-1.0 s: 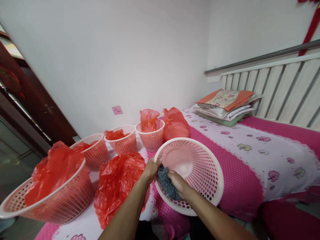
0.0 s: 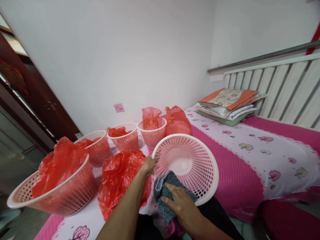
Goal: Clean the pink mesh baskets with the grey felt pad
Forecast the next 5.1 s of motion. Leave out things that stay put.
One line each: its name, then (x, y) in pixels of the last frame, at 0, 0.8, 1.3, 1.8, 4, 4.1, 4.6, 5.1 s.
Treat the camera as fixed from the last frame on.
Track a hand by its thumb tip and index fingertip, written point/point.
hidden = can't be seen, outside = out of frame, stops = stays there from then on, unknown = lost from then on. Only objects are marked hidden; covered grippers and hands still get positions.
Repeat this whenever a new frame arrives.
pink mesh basket: (185, 168) (184, 167) (186, 171) (188, 176) (189, 179) (189, 179) stops
grey felt pad: (170, 195) (172, 198) (169, 178) (167, 166) hidden (170, 179) (168, 192) (190, 206)
right hand: (171, 203)/(162, 198) (179, 206)/(166, 195) unknown

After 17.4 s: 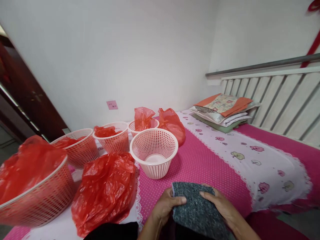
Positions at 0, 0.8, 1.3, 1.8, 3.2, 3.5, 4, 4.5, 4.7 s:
pink mesh basket: (154, 153) (154, 153) (153, 154) (162, 180) (169, 189) (170, 190) (171, 194) stops
grey felt pad: (198, 209) (192, 205) hidden hidden hidden (192, 153) (150, 154) (151, 153) (159, 149)
left hand: (189, 200)/(190, 192) (141, 167)/(139, 166) (143, 157)/(141, 152) (135, 170)/(143, 156) (147, 167)/(153, 152) (148, 170)/(154, 154) (150, 167)/(153, 157) (147, 171)/(149, 166) (145, 171)/(153, 158)
right hand: (198, 191)/(196, 188) (193, 206)/(192, 199) unknown

